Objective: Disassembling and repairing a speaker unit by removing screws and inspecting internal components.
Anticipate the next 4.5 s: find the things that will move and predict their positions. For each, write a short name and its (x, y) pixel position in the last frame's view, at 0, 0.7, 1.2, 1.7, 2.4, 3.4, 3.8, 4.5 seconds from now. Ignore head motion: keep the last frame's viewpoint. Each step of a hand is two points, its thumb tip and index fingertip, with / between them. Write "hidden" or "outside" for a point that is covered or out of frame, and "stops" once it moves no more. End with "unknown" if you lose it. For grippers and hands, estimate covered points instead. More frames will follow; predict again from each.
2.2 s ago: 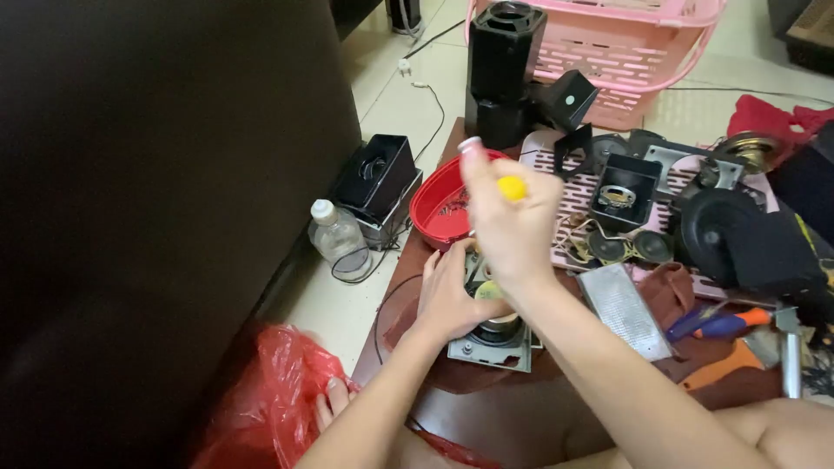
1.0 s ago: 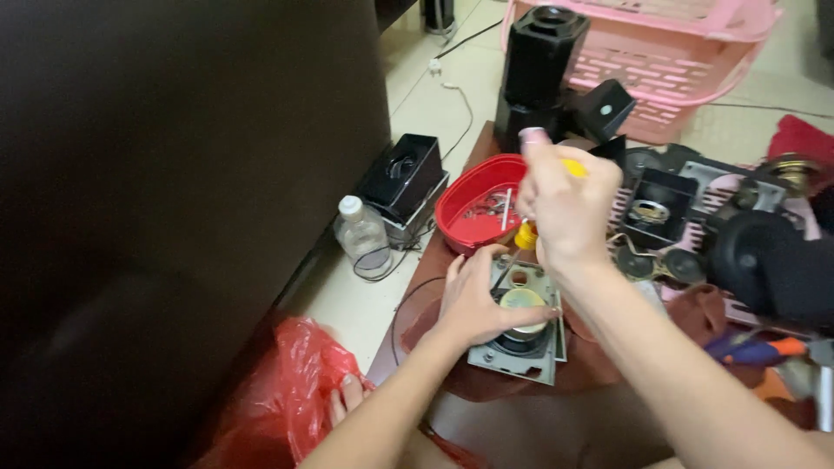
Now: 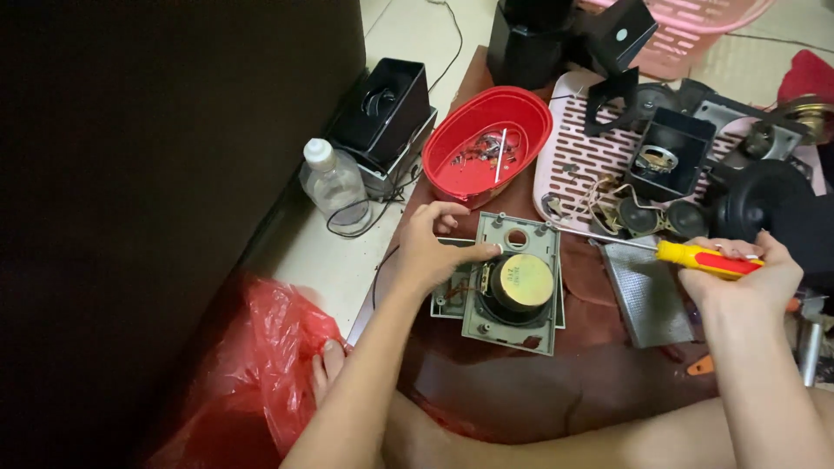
yellow and red screwdriver: (671, 251) (656, 282) (692, 306) (628, 337) (659, 235) (663, 218) (666, 226) (583, 184)
left hand: (493, 256)/(466, 219) (489, 252)/(454, 232) (490, 256)/(454, 233) (491, 262)/(456, 234) (389, 235)/(389, 239) (448, 234)/(442, 228) (445, 237)/(443, 240) (439, 239)/(438, 247)
right hand: (761, 233)/(762, 254) (743, 260)/(748, 278) (630, 206)/(657, 244) (545, 269)/(578, 291) (712, 160)/(707, 159) (740, 212)/(724, 210) (751, 215)/(737, 214) (651, 122)/(665, 101)

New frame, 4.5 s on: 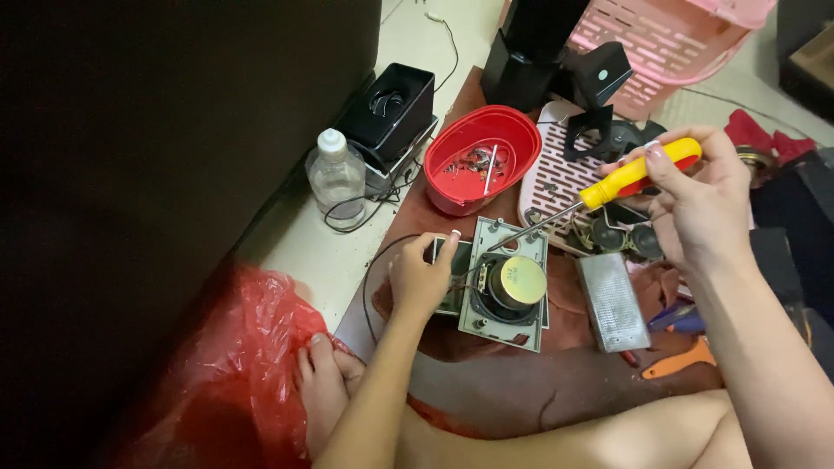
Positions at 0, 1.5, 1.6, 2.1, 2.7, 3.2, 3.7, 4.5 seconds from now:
yellow and red screwdriver: (594, 197) (587, 233) (595, 242) (657, 331) (633, 335) (612, 339) (607, 348) (607, 350)
gray panel with speaker driver: (507, 284) (511, 285) (505, 283) (502, 253) (489, 245) (487, 261) (486, 272) (480, 268)
left hand: (453, 237)/(447, 245) (565, 298)/(484, 268) (581, 301)/(502, 272) (533, 299)/(498, 270) (522, 300)/(505, 266) (511, 317)/(500, 282) (509, 326)/(503, 290) (508, 323)/(491, 289)
right hand: (658, 150)/(671, 134) (607, 228)/(613, 191) (614, 242)/(624, 206) (696, 377)/(694, 329) (666, 373)/(655, 341) (646, 375)/(636, 346) (642, 382)/(631, 352) (644, 386)/(632, 355)

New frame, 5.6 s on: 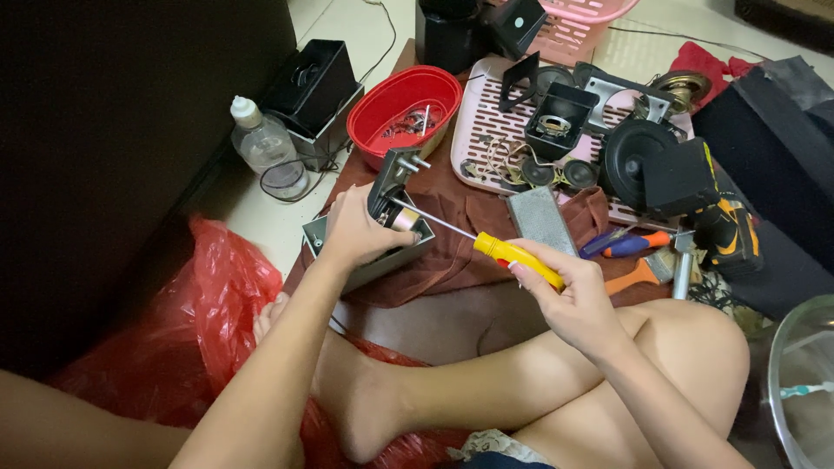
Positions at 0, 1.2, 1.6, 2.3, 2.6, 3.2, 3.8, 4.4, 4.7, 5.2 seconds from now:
yellow and red screwdriver: (485, 242) (483, 245) (481, 239) (480, 252) (481, 246) (467, 264) (463, 282) (460, 270) (455, 274) (471, 267)
left hand: (410, 242)/(396, 213) (410, 240)/(395, 210) (414, 237)/(397, 212) (424, 230)/(401, 210) (375, 152)/(406, 145) (406, 146)/(430, 154) (408, 148)/(437, 163) (400, 148)/(432, 158) (401, 145)/(428, 160) (415, 174)/(433, 154)
right hand: (519, 268)/(507, 244) (512, 267)/(502, 251) (500, 260)/(494, 233) (496, 279)/(502, 259) (494, 270)/(496, 247) (477, 283)/(474, 257) (489, 282)/(472, 292) (469, 294)/(460, 252) (462, 297)/(451, 272) (494, 273)/(482, 277)

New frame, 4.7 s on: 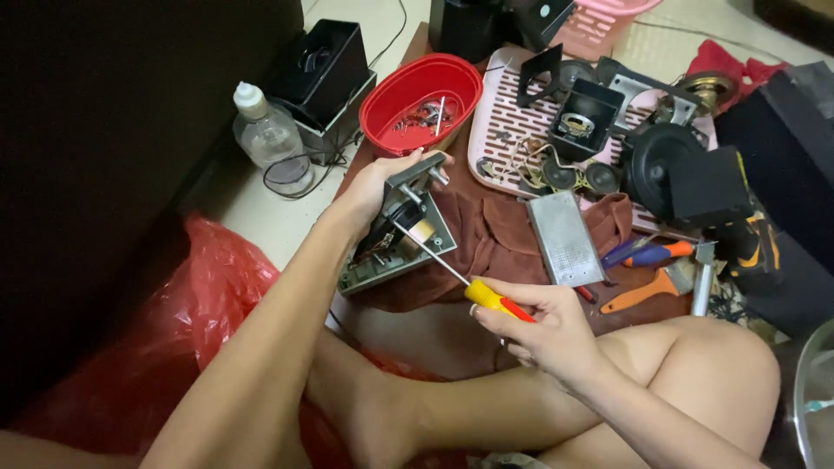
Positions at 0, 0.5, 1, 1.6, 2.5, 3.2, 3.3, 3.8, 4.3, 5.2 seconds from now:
yellow and red screwdriver: (477, 292) (496, 282) (534, 278) (511, 287) stops
gray panel with speaker driver: (401, 211) (405, 215) (377, 182) (354, 187) (382, 203) (357, 212) (356, 212) (365, 219) (377, 220) (377, 220)
red oval plastic bowl: (421, 106) (421, 106) (421, 106) (421, 106) (421, 106) (421, 106) (421, 106) (421, 106) (421, 106) (496, 80)
left hand: (419, 148)/(448, 163) (435, 181)/(453, 157) (375, 93)/(390, 81) (257, 149)/(317, 101) (308, 130)/(336, 130) (306, 134)/(354, 131) (303, 132)/(351, 131) (293, 117)/(298, 134) (267, 107)/(291, 150) (397, 61)/(400, 72)
right hand: (486, 319)/(473, 289) (520, 291)/(507, 295) (536, 304)/(540, 277) (375, 205)/(403, 148) (379, 173)/(367, 154) (344, 231)/(355, 176) (347, 231)/(356, 175) (360, 233)/(370, 184) (402, 136)/(420, 106) (539, 105)/(536, 109)

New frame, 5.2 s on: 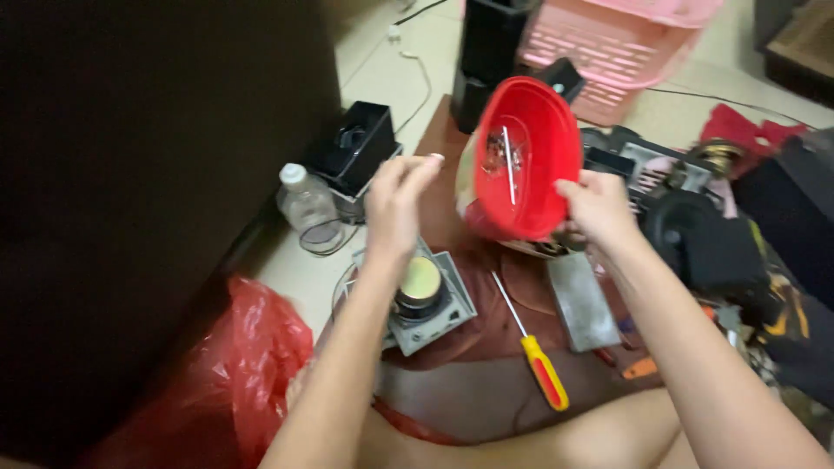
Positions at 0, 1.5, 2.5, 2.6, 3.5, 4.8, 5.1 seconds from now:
red oval plastic bowl: (521, 159) (547, 283) (580, 335) (583, 336) (586, 343) (579, 345) (580, 352)
left hand: (437, 161)/(438, 165) (502, 263)/(493, 328) (528, 262)/(521, 302) (542, 264)/(532, 313) (539, 269)/(542, 317) (541, 275)/(522, 307) (529, 291)/(532, 310)
right hand: (563, 184)/(559, 185) (525, 340)/(533, 302) (603, 339)/(574, 350) (608, 324)/(577, 330) (600, 288)/(577, 293) (585, 366)/(574, 362) (622, 325)/(614, 309)

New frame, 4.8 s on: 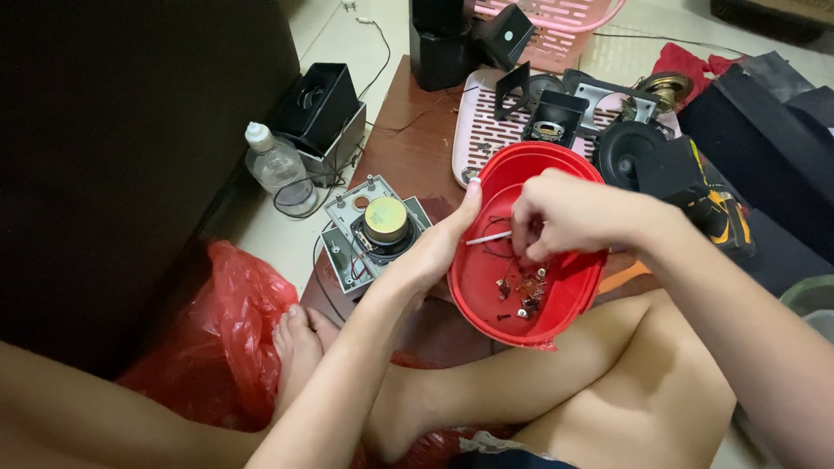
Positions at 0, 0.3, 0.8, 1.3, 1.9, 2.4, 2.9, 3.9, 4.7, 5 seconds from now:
red oval plastic bowl: (526, 244) (524, 245) (524, 251) (522, 249) (527, 252) (528, 253) (525, 251) (532, 240) (409, 122) (402, 115)
small metal screw: hidden hidden hidden hidden hidden hidden (513, 245) (532, 200) (480, 148) (457, 210)
left hand: (481, 176)/(478, 224) (469, 188)/(484, 221) (470, 190)/(484, 230) (495, 183)/(473, 235) (501, 185)/(475, 237) (504, 188)/(476, 240) (492, 186)/(474, 236) (484, 179)/(491, 229) (378, 93)/(369, 130) (345, 117)/(337, 133)
right hand: (532, 260)/(523, 259) (556, 212)/(549, 200) (554, 235)/(546, 231) (535, 275)/(529, 256) (546, 279)/(532, 261) (536, 273)/(534, 274) (525, 249)/(518, 245) (549, 203)/(535, 217) (487, 146)/(478, 154) (464, 216)/(457, 204)

